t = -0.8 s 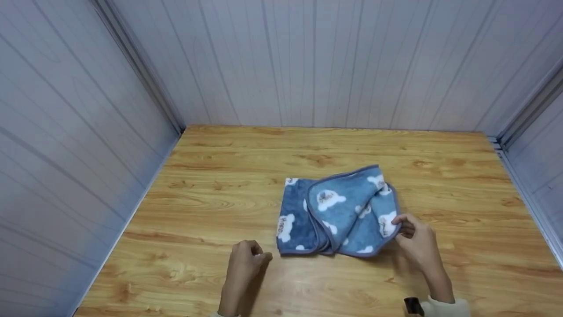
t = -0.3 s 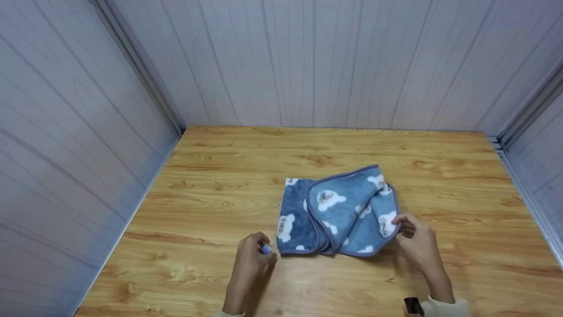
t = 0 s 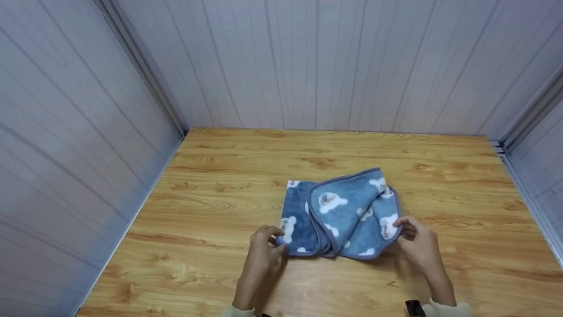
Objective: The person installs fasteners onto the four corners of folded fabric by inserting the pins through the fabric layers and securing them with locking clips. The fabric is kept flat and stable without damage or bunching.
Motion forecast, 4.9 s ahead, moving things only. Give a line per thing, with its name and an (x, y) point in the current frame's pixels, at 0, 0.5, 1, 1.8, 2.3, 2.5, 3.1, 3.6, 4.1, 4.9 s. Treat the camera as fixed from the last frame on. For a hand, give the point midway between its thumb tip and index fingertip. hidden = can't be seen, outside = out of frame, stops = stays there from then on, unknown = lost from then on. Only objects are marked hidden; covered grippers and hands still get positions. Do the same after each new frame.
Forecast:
blue fleece blanket with white bears: (340, 217) (340, 216) (341, 215) (339, 214) (338, 213) (338, 213) (338, 213) (337, 213) (336, 213) (328, 212)
small light-blue pin fastener: (279, 240) (300, 232) (318, 224) (344, 221) (356, 221) (360, 222) (366, 225) (366, 226) hidden hidden
left hand: (282, 239) (300, 231) (319, 222) (345, 220) (357, 220) (361, 222) (367, 225) (370, 225) (366, 233) (325, 204)
right hand: (395, 230) (395, 230) (393, 228) (390, 224) (386, 222) (385, 222) (384, 223) (378, 224) (374, 222) (362, 183)

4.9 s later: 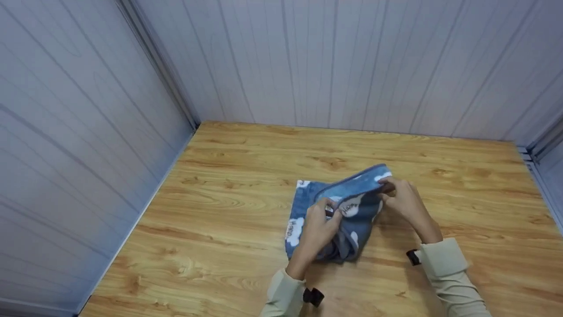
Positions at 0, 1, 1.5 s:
blue fleece blanket with white bears: (339, 216) (338, 215) (350, 219)
left hand: (336, 208) (331, 201) (385, 235)
right hand: (376, 187) (340, 193) (393, 217)

